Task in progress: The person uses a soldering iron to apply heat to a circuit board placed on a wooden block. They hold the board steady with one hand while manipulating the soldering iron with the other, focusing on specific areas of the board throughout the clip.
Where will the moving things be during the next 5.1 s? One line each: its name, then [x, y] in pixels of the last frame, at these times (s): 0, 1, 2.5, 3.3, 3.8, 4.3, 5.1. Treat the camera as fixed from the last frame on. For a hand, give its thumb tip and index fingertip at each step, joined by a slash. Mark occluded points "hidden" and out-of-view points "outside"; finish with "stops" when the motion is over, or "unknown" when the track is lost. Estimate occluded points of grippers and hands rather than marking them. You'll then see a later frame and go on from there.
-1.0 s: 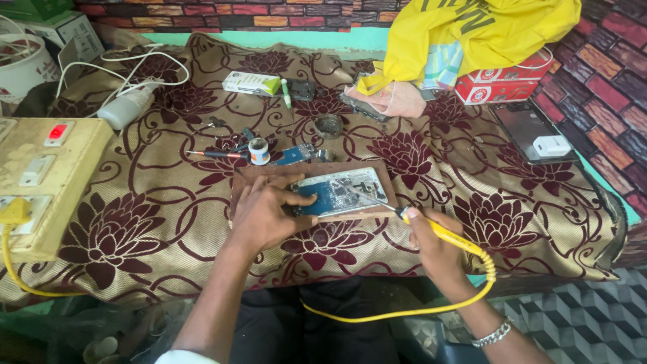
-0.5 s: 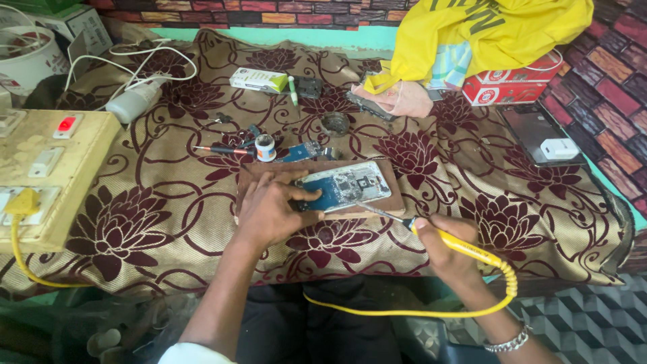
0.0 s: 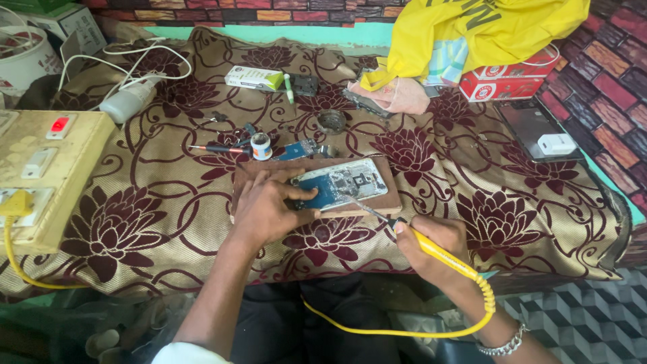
yellow soldering iron: [412, 235] [406, 224] [436, 225] [433, 225] [421, 224] [421, 207] [427, 213]
right hand: [397, 229]/[413, 242] [392, 224]/[398, 236] [427, 214]/[435, 235] [420, 217]/[436, 233] [406, 219]/[420, 232] [419, 200]/[412, 219] [425, 202]/[423, 222]

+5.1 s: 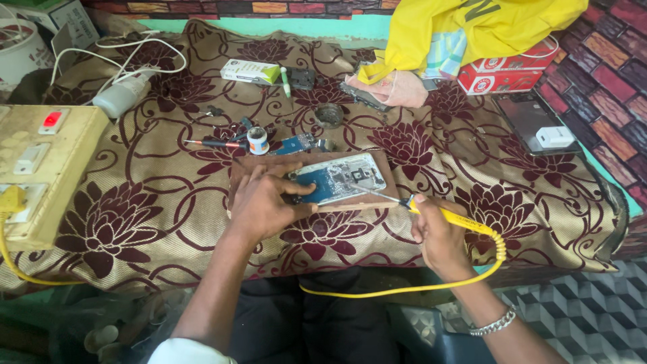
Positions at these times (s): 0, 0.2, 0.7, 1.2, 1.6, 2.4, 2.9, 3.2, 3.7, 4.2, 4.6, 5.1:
right hand: [423, 197]/[421, 217] [429, 198]/[425, 212] [429, 202]/[428, 222] [413, 212]/[421, 211] [411, 206]/[430, 221] [416, 204]/[412, 216] [400, 207]/[402, 214] [403, 204]/[403, 216] [416, 190]/[411, 214] [430, 187]/[428, 212] [425, 203]/[428, 220] [417, 211]/[425, 216]

